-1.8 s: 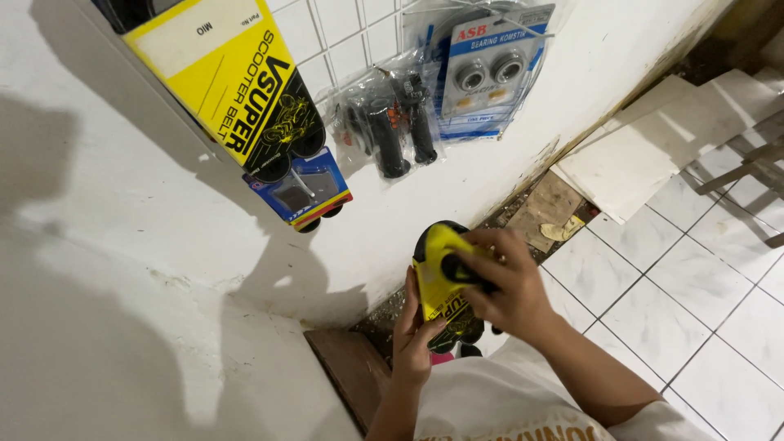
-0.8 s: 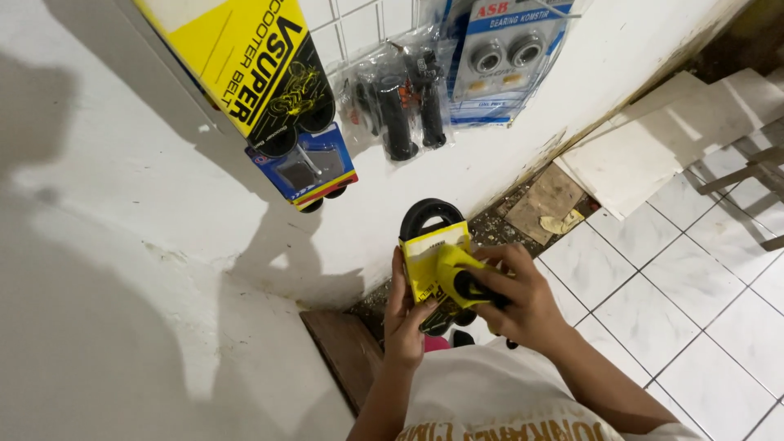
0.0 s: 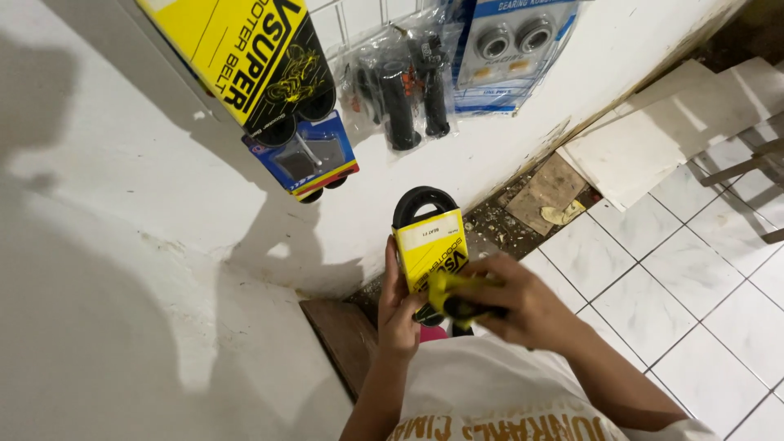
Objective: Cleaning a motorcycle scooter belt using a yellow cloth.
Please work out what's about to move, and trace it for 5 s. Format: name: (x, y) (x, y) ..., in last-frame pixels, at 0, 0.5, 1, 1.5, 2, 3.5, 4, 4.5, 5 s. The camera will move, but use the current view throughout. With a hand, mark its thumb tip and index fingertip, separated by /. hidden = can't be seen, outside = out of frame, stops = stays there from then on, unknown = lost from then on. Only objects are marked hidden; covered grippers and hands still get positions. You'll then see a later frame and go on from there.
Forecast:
black scooter belt in yellow sleeve: (432, 255) (423, 254) (420, 254) (429, 259) (439, 259) (448, 267) stops
yellow cloth with black trim: (457, 298) (468, 293) (463, 313) (457, 331) (456, 323) (463, 302) (456, 308) (451, 326) (450, 289)
left hand: (424, 297)/(395, 240) (411, 299)/(388, 235) (409, 282)/(384, 240) (412, 280)/(395, 244) (420, 281)/(406, 245) (415, 278)/(413, 246) (413, 275)/(409, 244) (413, 270)/(411, 241) (407, 268)/(444, 262)
right hand: (470, 308)/(456, 277) (478, 304)/(457, 285) (473, 322)/(452, 302) (469, 332)/(448, 314) (470, 321)/(448, 298) (473, 311)/(455, 289) (473, 319)/(449, 299) (462, 334)/(442, 315) (469, 316)/(446, 277)

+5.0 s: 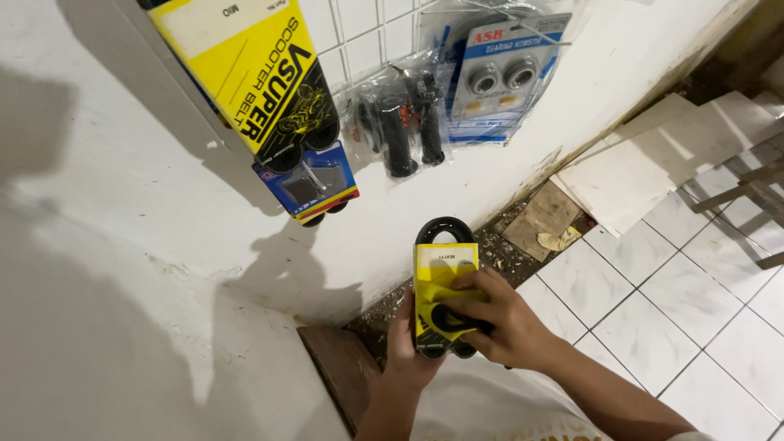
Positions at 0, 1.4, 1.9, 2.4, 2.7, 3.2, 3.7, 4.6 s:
black scooter belt in yellow sleeve: (446, 287) (425, 261) (433, 271) (439, 267) (441, 271) (447, 281) (451, 283) (439, 277)
yellow cloth with black trim: (448, 309) (430, 259) (433, 266) (449, 265) (455, 256) (458, 257) (463, 257) (448, 254)
left hand: (406, 289)/(442, 283) (390, 275)/(418, 263) (398, 278)/(428, 267) (401, 276)/(426, 255) (406, 281)/(429, 256) (414, 284)/(437, 262) (415, 284)/(442, 263) (405, 290)/(420, 265)
right hand: (467, 336)/(444, 297) (443, 280)/(423, 246) (452, 284)/(431, 250) (456, 289)/(443, 254) (462, 289)/(448, 254) (469, 295)/(454, 257) (475, 293)/(464, 257) (454, 294)/(450, 253)

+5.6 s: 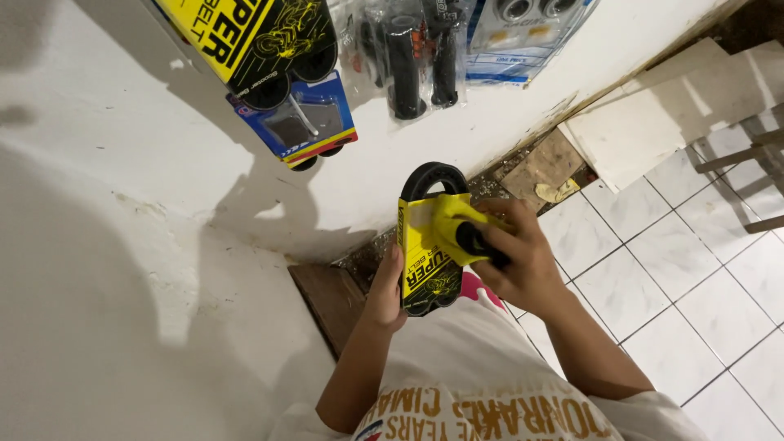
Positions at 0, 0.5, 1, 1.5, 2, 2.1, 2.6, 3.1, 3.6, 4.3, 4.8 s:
black scooter belt in yellow sleeve: (432, 239) (440, 243) (420, 231) (423, 230) (424, 229) (424, 231) (423, 231) (416, 230) (417, 233) (423, 234) (426, 232)
yellow cloth with black trim: (466, 233) (475, 232) (463, 266) (445, 309) (455, 300) (468, 288) (457, 308) (466, 301) (497, 269) (486, 275) (458, 299)
left hand: (396, 245)/(418, 219) (405, 247)/(431, 224) (389, 237)/(422, 220) (394, 241)/(419, 219) (396, 242)/(416, 217) (397, 244)/(412, 216) (399, 247)/(413, 217) (385, 242)/(414, 219) (375, 241)/(416, 222) (386, 244)/(424, 227) (389, 244)/(425, 224)
right hand: (467, 269)/(461, 230) (481, 274)/(472, 232) (466, 291)/(453, 254) (461, 317)/(440, 293) (472, 317)/(443, 297) (481, 307)/(451, 287) (479, 315)/(450, 298) (488, 305)/(454, 288) (512, 274)/(482, 258) (509, 294)/(482, 270) (479, 321)/(454, 280)

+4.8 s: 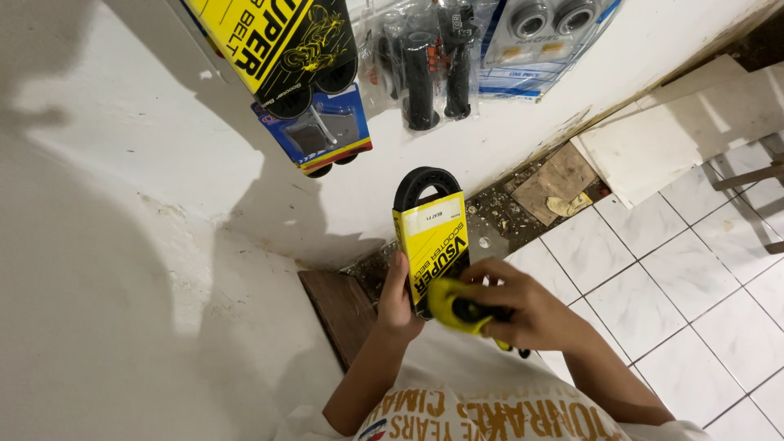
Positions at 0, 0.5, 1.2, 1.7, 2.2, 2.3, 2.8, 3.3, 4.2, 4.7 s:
black scooter belt in yellow sleeve: (432, 241) (448, 247) (447, 247) (447, 249) (443, 250) (444, 251) (449, 256) stops
yellow cloth with black trim: (463, 307) (461, 290) (461, 305) (454, 311) (437, 307) (450, 267) (461, 249) (474, 238) (467, 255) (440, 285)
left hand: (397, 253)/(431, 234) (414, 254)/(449, 237) (408, 251)/(456, 244) (408, 250)/(453, 244) (407, 252)/(446, 243) (410, 254)/(442, 242) (415, 256)/(447, 237) (421, 262)/(446, 242) (420, 265)/(446, 246) (415, 258)/(447, 246)
right hand: (484, 330)/(460, 289) (467, 306)/(453, 274) (472, 319)/(454, 294) (464, 320)/(447, 297) (456, 314)/(437, 286) (460, 296)/(443, 262) (464, 283)/(455, 245) (475, 273)/(469, 233) (477, 279)/(470, 242) (461, 293)/(450, 253)

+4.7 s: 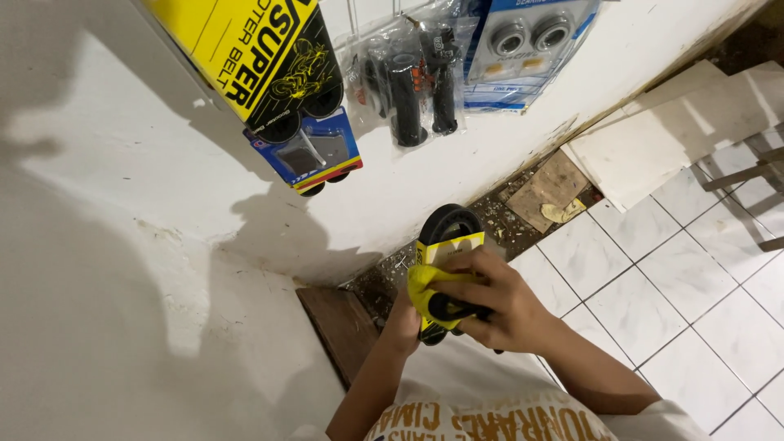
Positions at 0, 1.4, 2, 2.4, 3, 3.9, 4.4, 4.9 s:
yellow cloth with black trim: (440, 298) (496, 270) (502, 273) (499, 292) (532, 262) (529, 269) (523, 263) (497, 276)
left hand: (415, 271)/(446, 257) (425, 281)/(446, 257) (430, 283)/(444, 257) (432, 285)/(444, 258) (431, 287)/(444, 261) (418, 283)/(438, 257) (433, 286)/(444, 258) (434, 282)/(438, 253)
right hand: (461, 305)/(448, 265) (506, 278)/(487, 254) (509, 272)/(493, 260) (502, 284)/(484, 272) (538, 251)/(521, 243) (535, 256)/(520, 253) (528, 253)/(514, 243) (500, 273)/(488, 255)

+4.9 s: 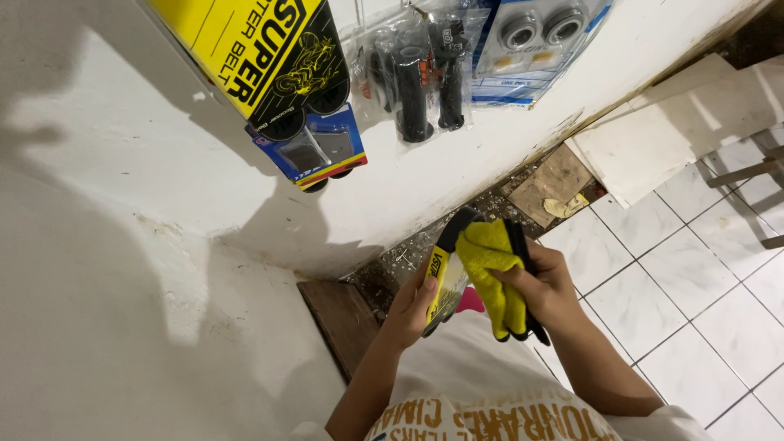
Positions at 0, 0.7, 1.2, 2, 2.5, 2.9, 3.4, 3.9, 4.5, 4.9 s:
black scooter belt in yellow sleeve: (448, 273) (436, 263) (441, 265) (444, 268) (445, 269) (434, 264) (432, 259) (436, 260) (428, 256) (419, 254)
yellow cloth with black trim: (497, 273) (445, 321) (440, 336) (470, 259) (473, 262) (482, 278) (484, 283) (474, 302) (450, 312) (466, 314)
left hand: (433, 278)/(438, 248) (402, 265)/(440, 253) (401, 260)/(446, 251) (404, 259)/(445, 251) (406, 260)/(447, 253) (396, 256)/(440, 248) (395, 252)/(438, 245) (397, 253)/(442, 244) (388, 252)/(435, 239) (381, 252)/(425, 237)
right hand: (500, 270)/(489, 252) (465, 333)/(445, 298) (452, 342)/(435, 318) (468, 284)/(459, 262) (469, 287)/(456, 263) (479, 301)/(462, 280) (485, 304)/(467, 287) (477, 322)/(459, 305) (460, 329)/(439, 314) (478, 329)/(454, 316)

